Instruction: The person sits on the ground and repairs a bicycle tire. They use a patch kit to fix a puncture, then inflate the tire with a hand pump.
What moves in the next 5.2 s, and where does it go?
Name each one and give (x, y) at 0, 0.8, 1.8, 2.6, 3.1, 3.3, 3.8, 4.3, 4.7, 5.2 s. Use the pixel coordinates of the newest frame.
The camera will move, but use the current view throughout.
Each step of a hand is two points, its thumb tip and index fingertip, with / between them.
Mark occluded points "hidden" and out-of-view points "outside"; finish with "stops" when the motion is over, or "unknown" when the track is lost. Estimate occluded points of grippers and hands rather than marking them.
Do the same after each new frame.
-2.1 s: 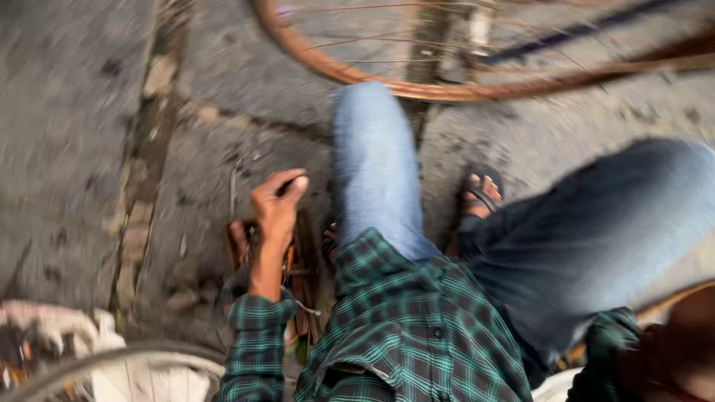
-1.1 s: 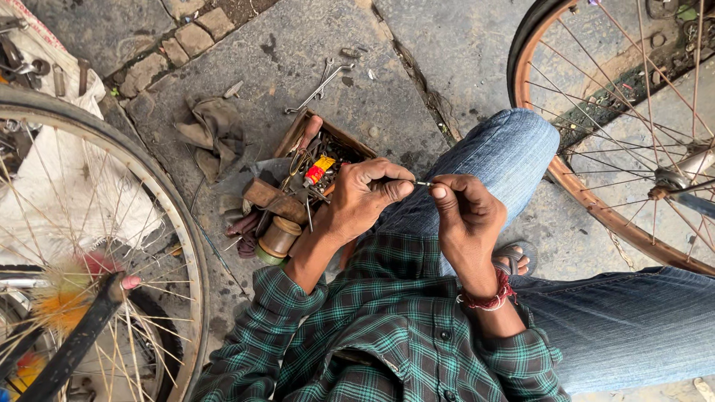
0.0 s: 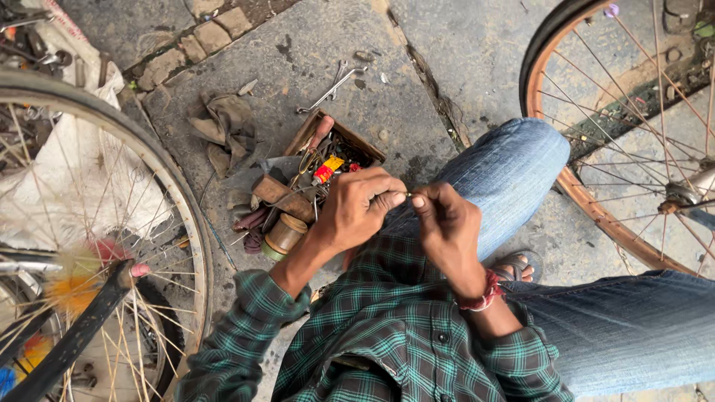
small metal valve pin with rubber sleeve: (409, 195) hidden hidden (381, 198) (379, 208) (378, 212) (375, 223) hidden hidden hidden
left hand: (405, 195)/(402, 190) (379, 203)/(373, 207) (375, 204)/(363, 208) (376, 198)/(364, 208) (372, 230)/(362, 230) (369, 225)/(353, 225) (367, 209)/(352, 214) (367, 221)/(364, 224) (360, 234)/(352, 239) (313, 184)/(325, 190)
right hand: (418, 195)/(420, 200) (392, 233)/(390, 219) (376, 219)/(382, 229) (389, 215)/(385, 206) (383, 232)/(392, 257) (385, 230)/(391, 257) (386, 227)/(389, 248) (387, 226)/(392, 250) (373, 249)/(371, 250) (313, 173)/(312, 176)

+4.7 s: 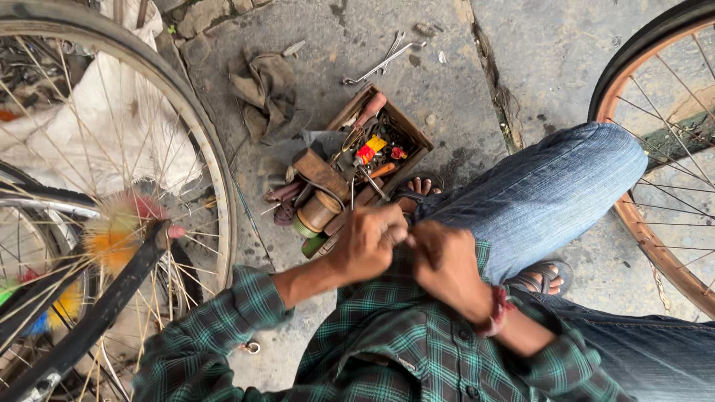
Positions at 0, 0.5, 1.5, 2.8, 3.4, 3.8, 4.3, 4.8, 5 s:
small metal valve pin with rubber sleeve: hidden hidden (300, 158) (346, 129) (338, 125) (363, 138) (377, 137) (383, 142) (384, 144)
large metal scissors: hidden hidden (353, 145) (355, 181) (398, 146) (386, 162) (395, 152) (391, 158) (390, 160)
left hand: (407, 224)/(397, 228) (358, 163)/(370, 171) (301, 171)/(299, 162) (350, 141)/(349, 128) (348, 128)/(347, 117) (365, 143)/(350, 128) (373, 145)/(373, 133) (376, 148)/(377, 146) (378, 153)/(377, 146)
right hand: (416, 241)/(414, 241) (371, 154)/(366, 156) (390, 146)/(378, 128) (399, 206)/(394, 188) (394, 197)/(405, 193) (383, 212)/(398, 202) (401, 203)/(398, 200) (385, 214)/(398, 202) (385, 215)/(404, 206)

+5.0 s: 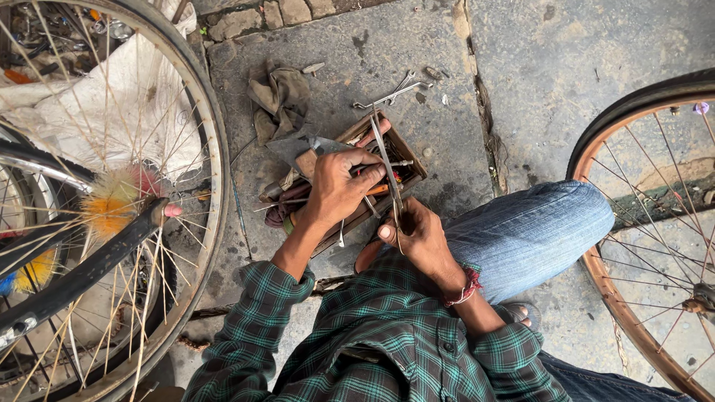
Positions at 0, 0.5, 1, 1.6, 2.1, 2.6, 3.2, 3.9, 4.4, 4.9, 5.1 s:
small metal valve pin with rubber sleeve: (389, 164) (387, 167) hidden hidden (345, 117) hidden hidden hidden hidden hidden hidden
left hand: (382, 170)/(382, 165) (384, 173)/(384, 167) (380, 174)/(380, 157) (364, 160)/(372, 159) (353, 133)/(347, 119) (373, 154)/(375, 146) (552, 132)/(551, 134) (563, 134)/(559, 140) (563, 137)/(561, 141) (567, 139)/(564, 144) (568, 141)/(565, 146)
right hand: (378, 230)/(397, 226) (378, 234)/(393, 226) (381, 232)/(394, 232) (380, 231)/(392, 235) (367, 200)/(368, 221) (378, 177)/(381, 159) (665, 152)/(650, 152) (662, 133)/(649, 134) (662, 133)/(647, 134) (663, 123)/(643, 125) (661, 117)/(637, 121)

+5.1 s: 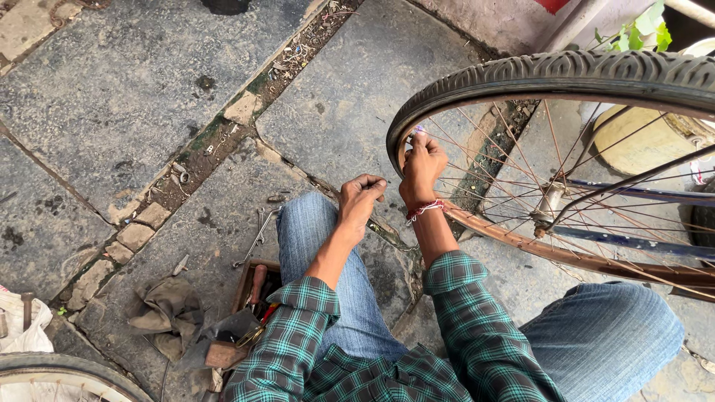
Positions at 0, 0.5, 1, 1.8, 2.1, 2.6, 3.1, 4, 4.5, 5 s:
left hand: (384, 184)/(387, 186) (384, 183)/(387, 184) (385, 184)/(388, 185) (352, 159)/(369, 169) (366, 159)/(374, 163) (366, 162)/(375, 167) (367, 164)/(376, 171) stops
right hand: (421, 129)/(413, 139) (417, 139)/(416, 138) (417, 136)/(417, 134) (368, 197)/(375, 190) (383, 189)/(384, 190) (426, 142)/(423, 137) (413, 139)/(415, 133) (410, 136)/(407, 141) stops

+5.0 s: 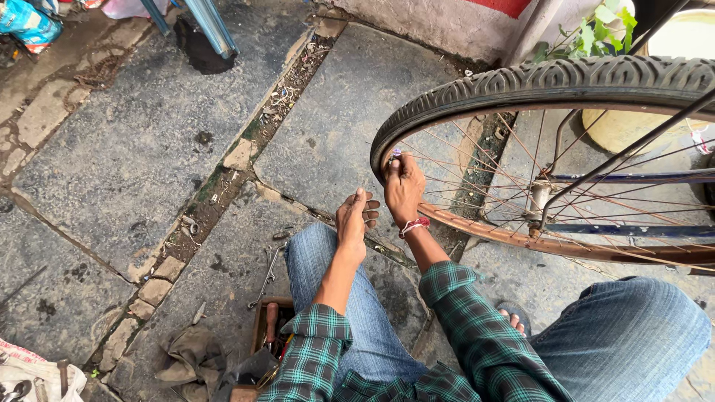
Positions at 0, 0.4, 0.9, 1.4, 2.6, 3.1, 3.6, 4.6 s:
bicycle wheel with rusty rim and black tire: (545, 181) (545, 181) (547, 181) (545, 179) (563, 187) (599, 186) (603, 191) (591, 191)
left hand: (360, 190)/(372, 196) (363, 189)/(374, 196) (363, 189)/(373, 196) (360, 190)/(370, 195) (556, 133)/(522, 91) (536, 120)/(511, 81) (513, 113)/(480, 88) (514, 115)/(480, 89)
right hand: (396, 158)/(396, 164) (396, 158)/(396, 164) (391, 155)/(399, 144) (457, 179)/(471, 173) (521, 134)/(507, 136) (481, 122)/(476, 134) (494, 158)/(529, 146) (491, 113)/(543, 116)

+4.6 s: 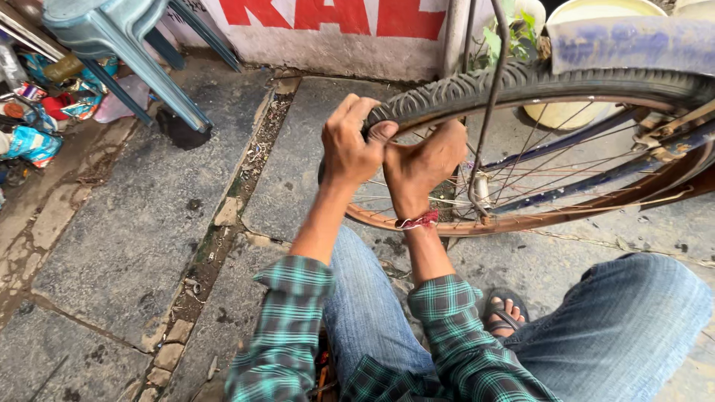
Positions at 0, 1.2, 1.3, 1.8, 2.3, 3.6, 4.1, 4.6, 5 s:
left hand: (396, 121)/(378, 108) (381, 129)/(374, 111) (382, 131)/(373, 111) (381, 132)/(374, 110) (383, 130)/(375, 114) (384, 132)/(374, 113) (383, 127)/(374, 113) (399, 136)/(382, 106) (403, 130)/(380, 113)
right hand: (397, 124)/(435, 116) (385, 143)/(385, 148) (388, 146)/(386, 151) (385, 148)/(393, 139) (387, 147)/(389, 137) (390, 139)/(384, 144) (387, 140)/(383, 145) (389, 139)/(386, 142) (387, 146)/(384, 151)

